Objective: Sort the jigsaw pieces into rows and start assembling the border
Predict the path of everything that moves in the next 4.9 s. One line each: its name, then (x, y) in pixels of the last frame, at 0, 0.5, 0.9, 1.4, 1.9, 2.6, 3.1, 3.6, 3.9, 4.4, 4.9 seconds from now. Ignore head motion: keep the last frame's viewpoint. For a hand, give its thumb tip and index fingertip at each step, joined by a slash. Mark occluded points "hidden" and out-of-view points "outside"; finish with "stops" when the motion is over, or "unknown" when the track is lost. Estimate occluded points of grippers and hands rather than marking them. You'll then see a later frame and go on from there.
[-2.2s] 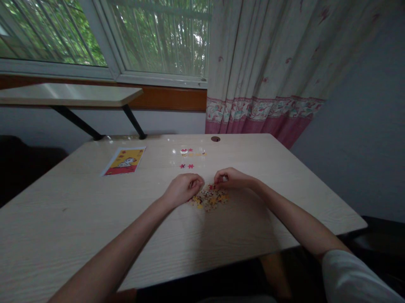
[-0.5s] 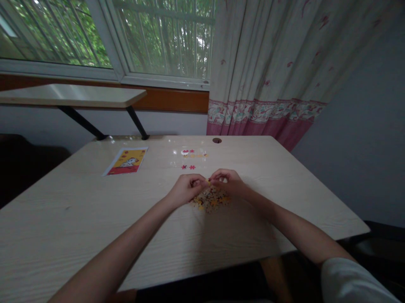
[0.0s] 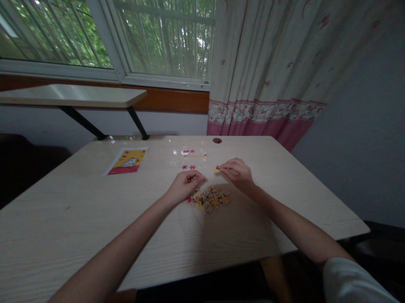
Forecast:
yellow jigsaw piece with dark red spot: (216, 169) (227, 158) (218, 159) (214, 154) stops
yellow jigsaw piece with red marking: hidden hidden hidden hidden hidden hidden (210, 184) (208, 185) (207, 182) (207, 181) (211, 174)
left hand: (203, 178)/(204, 182) (198, 177)/(198, 181) (198, 179)/(199, 183) (199, 180)/(199, 183) (200, 180)/(200, 183) (201, 181)/(200, 185) (206, 184)/(207, 189) (208, 184)/(206, 187) (207, 181)/(206, 185) (208, 186)/(206, 188) unknown
right hand: (220, 170)/(219, 170) (232, 160)/(230, 161) (221, 159)/(221, 160) (216, 155)/(216, 155) (215, 155)/(215, 155) (215, 191)/(213, 187) (215, 184)/(216, 184) (212, 193)/(211, 187) (213, 185)/(212, 181) (210, 188)/(207, 176) (214, 180)/(213, 173)

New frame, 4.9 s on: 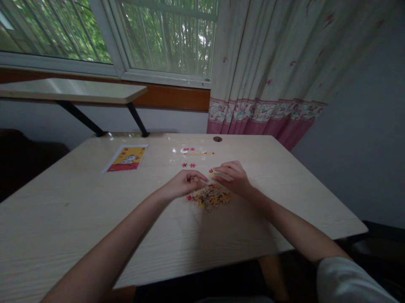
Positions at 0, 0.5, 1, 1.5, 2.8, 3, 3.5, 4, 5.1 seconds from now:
yellow jigsaw piece with red marking: (211, 173) (218, 165) (221, 161) (219, 153) stops
white and black jigsaw piece: hidden hidden hidden (200, 193) (207, 180) (209, 178) (208, 181) (207, 177) (184, 172)
right hand: (215, 179)/(213, 171) (219, 170)/(219, 164) (222, 165)/(222, 159) (220, 155)/(220, 153) (211, 181)/(212, 183) (211, 179)/(213, 183) (211, 181)/(212, 183) (213, 178)/(213, 178) (189, 171)/(188, 171)

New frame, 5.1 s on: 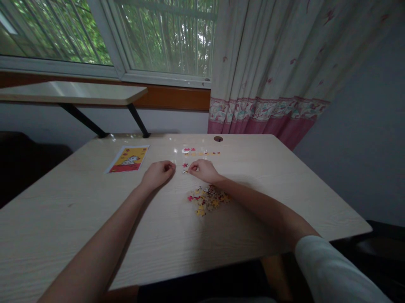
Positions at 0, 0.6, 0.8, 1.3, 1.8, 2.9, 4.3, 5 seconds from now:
white and yellow patterned jigsaw piece: hidden hidden hidden (203, 189) (203, 183) (205, 178) (196, 171) (195, 171)
left hand: (174, 169)/(174, 169) (174, 169)/(174, 169) (175, 169)/(176, 170) (191, 175)/(193, 177) (198, 180)/(198, 182) (197, 178)/(200, 181) (183, 173)/(184, 171) (184, 172)/(183, 171)
right hand: (190, 171)/(189, 171) (198, 191)/(194, 188) (199, 194)/(197, 192) (202, 192)/(203, 191) (202, 185)/(203, 185) (210, 180)/(210, 179) (201, 171)/(199, 171) (203, 171)/(202, 171)

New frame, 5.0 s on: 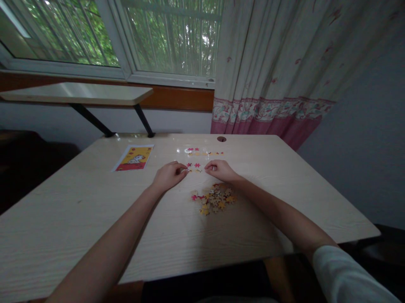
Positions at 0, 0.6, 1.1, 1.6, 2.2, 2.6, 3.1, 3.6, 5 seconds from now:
red jigsaw piece: hidden (216, 186) (215, 182) (214, 176) (220, 170) (220, 159) (204, 150) stops
left hand: (187, 171)/(187, 170) (196, 174)/(196, 176) (213, 182)/(214, 186) (212, 178)/(212, 181) (210, 176)/(210, 180) (208, 179)/(207, 182) (204, 178)/(203, 181) (203, 178)/(203, 181) (210, 182)/(210, 185)
right hand: (207, 171)/(205, 170) (217, 190)/(217, 188) (220, 183)/(217, 181) (219, 183)/(217, 175) (223, 176)/(221, 169) (221, 166)/(221, 160) (206, 150)/(206, 149) (203, 151)/(204, 149) (213, 180)/(214, 179)

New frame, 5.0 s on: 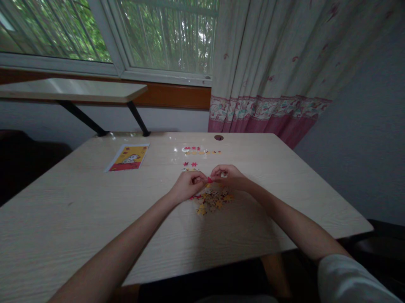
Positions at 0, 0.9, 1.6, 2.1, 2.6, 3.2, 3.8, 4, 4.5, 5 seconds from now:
red jigsaw piece: (209, 180) (220, 162) (205, 149) stops
right hand: (211, 179)/(211, 178) (225, 163)/(223, 163) (209, 149)/(208, 149) (205, 148)/(203, 148) (202, 147)/(199, 148) (205, 146)/(204, 146) (214, 186)/(213, 185) (213, 185)/(212, 184) (215, 186)/(214, 187) (214, 187)/(214, 187)

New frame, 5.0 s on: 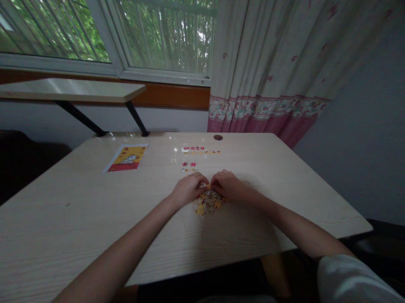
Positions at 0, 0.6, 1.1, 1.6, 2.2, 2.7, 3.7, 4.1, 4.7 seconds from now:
plain yellow jigsaw piece: (208, 186) (210, 179) (218, 165) (226, 153) hidden hidden (223, 153) stops
yellow jigsaw piece: hidden hidden (222, 186) (222, 186) (222, 186) (222, 186) (222, 186) (219, 184) (212, 182)
left hand: (207, 188)/(208, 185) (210, 178)/(208, 178) (199, 183)/(199, 185) (198, 186)/(198, 189) (198, 186)/(199, 189) (198, 186)/(199, 189) (200, 186)/(201, 189) (204, 188)/(205, 190) (212, 186)/(211, 190)
right hand: (213, 187)/(213, 187) (212, 179)/(213, 179) (223, 166)/(223, 166) (230, 153)/(229, 153) (220, 152)/(220, 152) (220, 152)/(220, 151) (220, 183)/(220, 180) (217, 188)/(218, 186) (211, 188)/(211, 182)

